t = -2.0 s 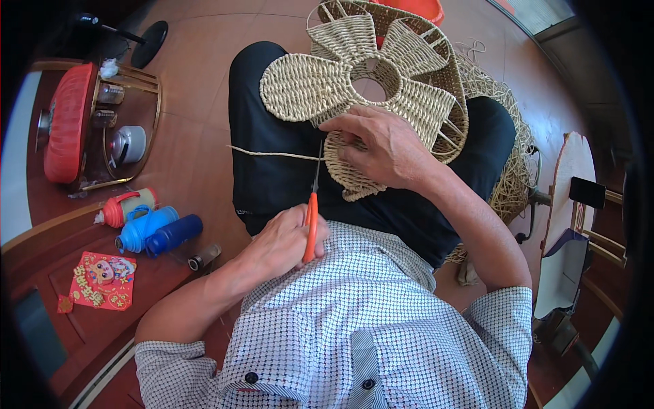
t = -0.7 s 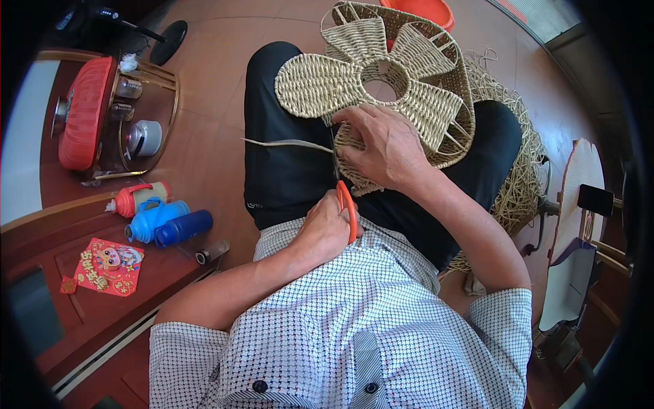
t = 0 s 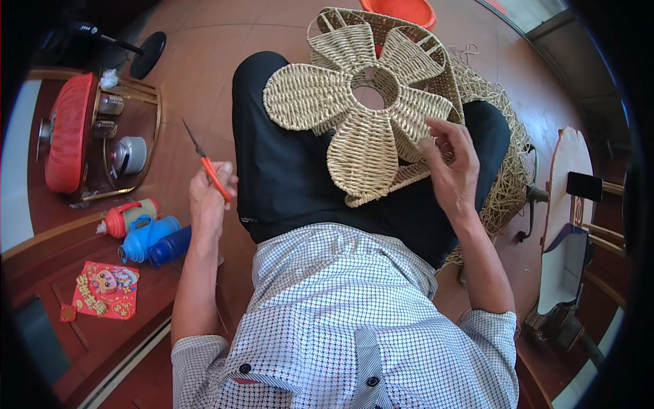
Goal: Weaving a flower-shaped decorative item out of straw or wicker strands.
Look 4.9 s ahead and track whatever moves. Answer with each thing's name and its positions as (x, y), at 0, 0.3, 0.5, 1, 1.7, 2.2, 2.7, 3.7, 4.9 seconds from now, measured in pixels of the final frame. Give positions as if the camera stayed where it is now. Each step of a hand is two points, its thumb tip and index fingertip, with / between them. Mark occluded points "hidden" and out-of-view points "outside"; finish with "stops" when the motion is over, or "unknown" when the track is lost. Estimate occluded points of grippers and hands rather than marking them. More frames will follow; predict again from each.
flower-shaped woven straw basket: (368, 102) (370, 102) (369, 102) (371, 101) (372, 97) (377, 83) (371, 115) (372, 118) (370, 113)
left hand: (228, 165)/(230, 168) (244, 181)/(249, 188) (255, 174)/(261, 179) (231, 131)/(239, 131) (321, 148)/(324, 160) (287, 51)/(303, 61) (295, 61)/(304, 70) (293, 60)/(305, 65) (303, 72)/(306, 68)
right hand: (421, 145)/(424, 122) (433, 140)/(438, 120) (437, 129)/(444, 108) (460, 105)/(459, 94) (417, 105)/(427, 114) (400, 125)/(412, 136) (368, 177)/(384, 162) (374, 181)/(390, 160) (375, 185)/(391, 164)

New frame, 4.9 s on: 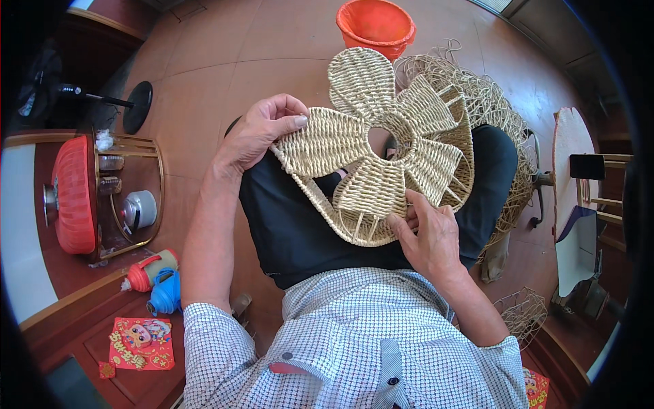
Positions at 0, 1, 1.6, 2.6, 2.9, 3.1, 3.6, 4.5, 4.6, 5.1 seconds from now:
left hand: (305, 119)/(307, 113) (307, 108)/(305, 104) (300, 104)/(303, 101) (304, 105)/(308, 105) (304, 106)/(307, 105) (305, 105)/(307, 105) (306, 107)/(308, 106) (309, 106)/(313, 108) (305, 107)/(309, 109) (268, 93)/(282, 99)
right hand: (393, 220)/(404, 197) (315, 153)/(328, 108) (314, 153)/(327, 109) (330, 154)/(317, 133) (324, 161)/(315, 152) (327, 161)/(316, 153) (330, 166)/(317, 155) (324, 177)/(321, 143) (335, 177)/(334, 141) (510, 185)/(511, 169)

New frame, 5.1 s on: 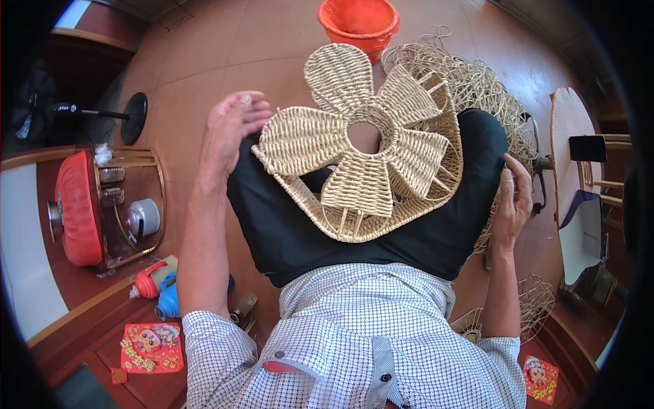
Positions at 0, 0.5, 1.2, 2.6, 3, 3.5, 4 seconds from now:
flower-shaped woven straw basket: (363, 146) (363, 146) (363, 146) (356, 132) (334, 136) (348, 164) (358, 173)
left hand: (251, 96)/(265, 101) (254, 212)/(256, 214) (315, 230)/(317, 233) (214, 179)/(220, 176) (237, 161)/(231, 150) (269, 133)/(272, 122) (338, 122)/(344, 122)
right hand: (505, 172)/(505, 155) (517, 159)/(514, 148) (539, 169)/(531, 158) (309, 209)/(321, 183) (311, 182)/(317, 159) (371, 189)/(358, 171) (412, 166)/(415, 156)

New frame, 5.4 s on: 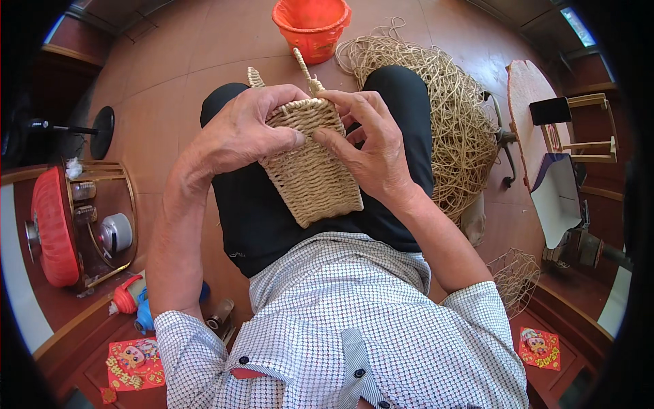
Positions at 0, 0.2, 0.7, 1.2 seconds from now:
left hand: (302, 137)/(312, 116) (298, 138)/(308, 118) (290, 140)/(309, 113) (290, 145)/(307, 114)
right hand: (318, 134)/(323, 95) (316, 134)/(323, 95) (314, 137)/(318, 98) (320, 148)/(323, 104)

